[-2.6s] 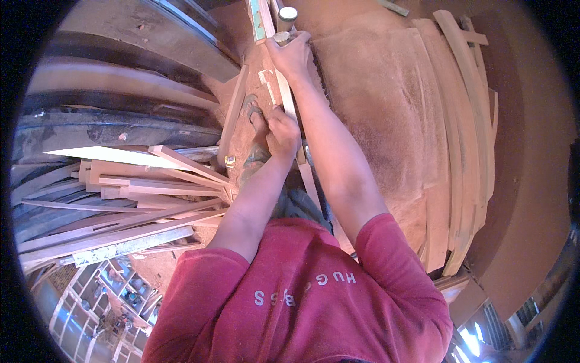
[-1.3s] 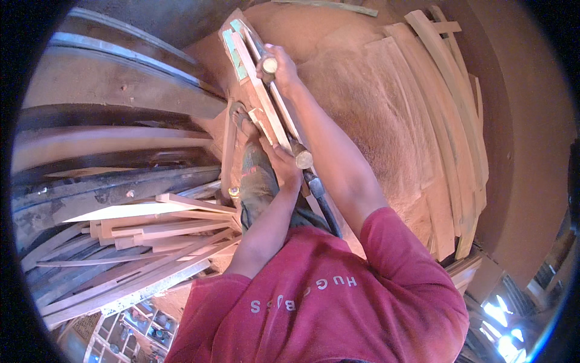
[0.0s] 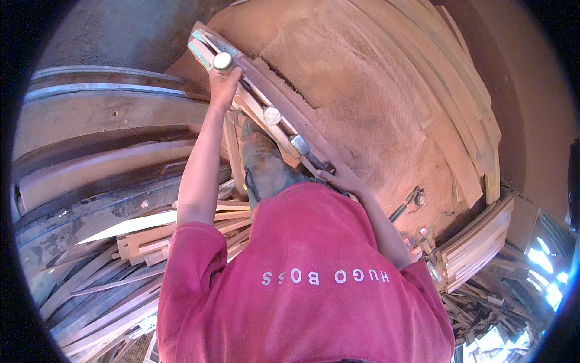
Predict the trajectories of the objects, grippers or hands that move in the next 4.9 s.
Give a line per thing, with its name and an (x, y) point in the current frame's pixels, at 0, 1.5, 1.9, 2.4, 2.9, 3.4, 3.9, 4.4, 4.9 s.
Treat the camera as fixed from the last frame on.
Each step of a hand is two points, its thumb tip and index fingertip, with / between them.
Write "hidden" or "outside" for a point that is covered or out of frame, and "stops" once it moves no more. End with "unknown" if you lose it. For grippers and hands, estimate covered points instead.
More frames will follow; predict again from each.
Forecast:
hatchet with dark handle: (306, 152) (300, 141) (296, 139) (314, 153) (346, 161) (316, 63) (236, 64) (316, 103) (310, 62)
chisel with metal-ringed handle: (223, 62) (222, 67) (218, 57) (218, 62) (223, 61) (229, 66) (226, 67) (222, 69) (229, 72)
right hand: (321, 174)/(325, 169) (316, 169)/(314, 164) (318, 175)/(319, 171) (337, 189)/(332, 183) (349, 187)/(349, 177) (313, 105)/(321, 82) (264, 82)/(267, 65) (317, 134)/(322, 111) (312, 98)/(317, 68)

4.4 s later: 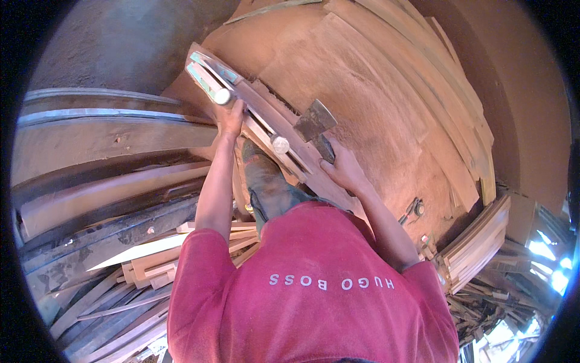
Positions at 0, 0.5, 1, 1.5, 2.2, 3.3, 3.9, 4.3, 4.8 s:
hatchet with dark handle: (319, 130) (315, 93) (275, 90) (312, 168) (357, 44) (340, 138) (230, 51) (288, 36) (320, 168)
chisel with metal-ringed handle: (223, 97) (231, 100) (238, 102) (226, 109) (242, 111) (222, 92) (232, 91) (212, 72) (167, 82)
left hand: (235, 95)/(237, 97) (245, 103)/(241, 100) (252, 103)/(242, 96) (246, 104)/(240, 100) (256, 111)/(251, 109) (237, 93)/(235, 94) (249, 95)/(242, 90) (232, 75)/(230, 77) (191, 73)/(193, 77)
right hand: (322, 160)/(325, 137) (319, 130)/(323, 99) (294, 125)/(296, 108) (323, 191)/(323, 169) (299, 104)/(312, 76) (340, 172)/(346, 146) (248, 77)/(259, 49) (299, 87)/(303, 63) (332, 194)/(332, 176)

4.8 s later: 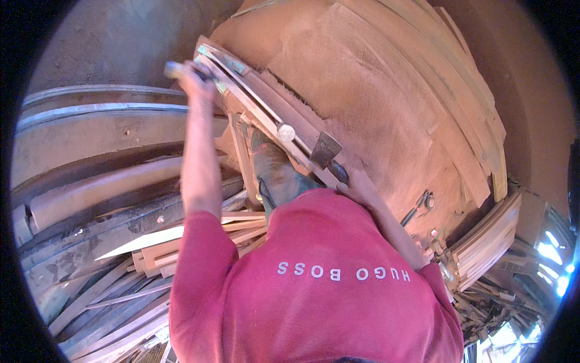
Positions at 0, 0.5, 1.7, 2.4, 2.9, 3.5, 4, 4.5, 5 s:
hatchet with dark handle: (329, 157) (339, 101) (280, 81) (322, 156) (322, 154) (321, 154) (333, 95) (204, 50) (307, 88)
chisel with metal-ringed handle: (179, 70) (240, 82) (245, 83) (248, 95) (259, 109) (205, 107) (222, 72) (214, 65) (215, 53)
left hand: (203, 61)/(205, 65) (254, 83)/(251, 83) (256, 87)/(252, 79) (263, 101)/(261, 96) (263, 111)/(263, 101) (233, 108)/(226, 101) (238, 77)/(234, 69) (235, 70)/(233, 63) (230, 57)/(229, 54)
right hand: (340, 183)/(342, 166) (343, 139)/(347, 113) (306, 116)/(307, 98) (331, 184)/(331, 157) (331, 181)/(331, 157) (331, 180)/(332, 158) (341, 134)/(343, 108) (237, 73)/(242, 56) (312, 117)/(314, 101)

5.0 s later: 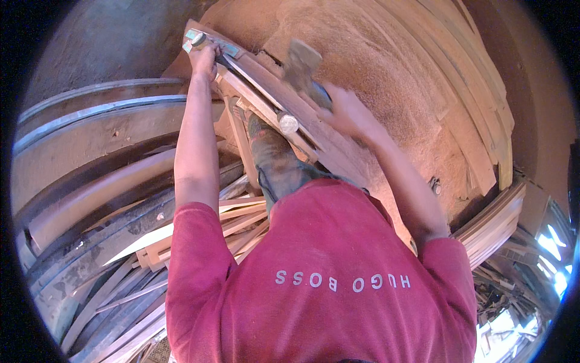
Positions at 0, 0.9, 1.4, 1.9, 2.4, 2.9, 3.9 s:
hatchet with dark handle: (306, 74) (334, 157) (332, 156) (329, 156) (338, 124) (347, 125) (368, 163)
chisel with metal-ringed handle: (200, 42) (217, 58) (261, 108) (190, 102) (222, 74) (197, 116) (276, 148)
left hand: (217, 44)/(215, 41) (215, 49)/(215, 43) (270, 101)/(261, 91) (221, 78)/(214, 78) (237, 72)/(234, 71) (220, 102)/(215, 101) (292, 140)/(291, 140)
right hand: (314, 107)/(315, 88) (336, 180)/(339, 162) (333, 181)/(336, 164) (333, 180)/(337, 166) (344, 157)/(347, 129) (349, 161)/(354, 136) (362, 194)/(369, 176)

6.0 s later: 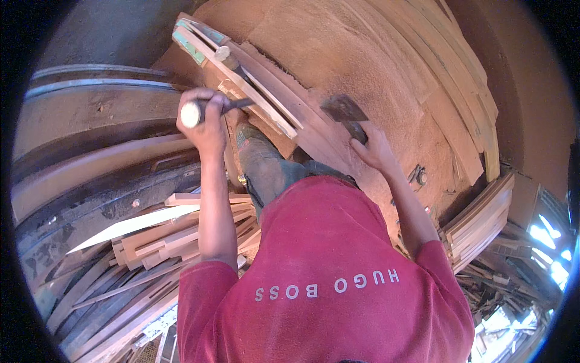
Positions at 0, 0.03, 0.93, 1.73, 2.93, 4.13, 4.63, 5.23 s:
hatchet with dark handle: (348, 116) (353, 118) (275, 24) outside (331, 133) outside outside (365, 111)
chisel with metal-ringed handle: (198, 113) (203, 101) (234, 74) (234, 71) (232, 69) (243, 85) (246, 80) (245, 78)
left hand: (215, 97)/(211, 96) (221, 90)/(217, 88) (253, 70)/(249, 71) (252, 71)/(247, 69) (256, 71)/(252, 72) (262, 80)/(254, 76) (260, 78)/(259, 76) (266, 86)/(262, 83)
right hand: (353, 140)/(356, 123) (355, 142)/(357, 125) (291, 69)/(296, 50) (250, 44)/(266, 16) (338, 158)/(343, 151) (281, 50)/(298, 20) (307, 65)/(313, 34) (356, 143)/(358, 131)

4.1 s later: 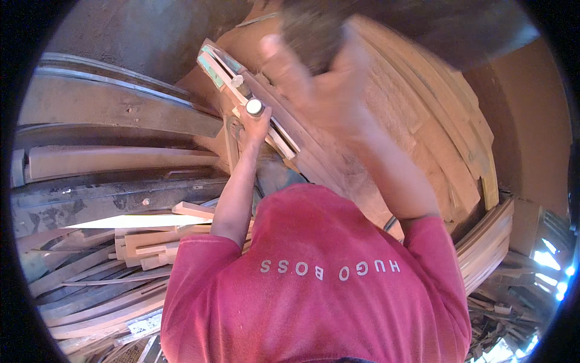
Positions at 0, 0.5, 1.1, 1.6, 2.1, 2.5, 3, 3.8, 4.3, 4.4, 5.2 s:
hatchet with dark handle: (362, 23) (290, 40) (354, 135) (359, 142) (345, 134) (367, 65) (275, 117) (339, 117) (410, 77) (497, 123) (317, 125)
chisel with metal-ringed handle: (255, 108) (257, 105) (257, 103) (232, 99) (260, 114) (265, 115) (264, 113) (261, 110) (270, 123) (273, 124) (280, 127)
left hand: (270, 106)/(264, 102) (269, 104)/(268, 102) (273, 111)/(270, 108) (249, 99)/(247, 96) (275, 117)/(273, 115) (279, 121)/(277, 119) (277, 121)/(271, 113) (276, 118)/(274, 116) (283, 128)/(280, 127) (286, 130)/(282, 128) (290, 139)/(287, 129)
right hand: (271, 77)/(286, 58) (294, 90)/(302, 68) (345, 163)/(348, 154) (348, 168)/(353, 174) (338, 166)/(342, 156) (332, 119)/(345, 91) (300, 140)/(306, 124) (336, 158)/(339, 144) (349, 123)/(360, 91) (325, 127)/(333, 97) (325, 153)/(328, 134)

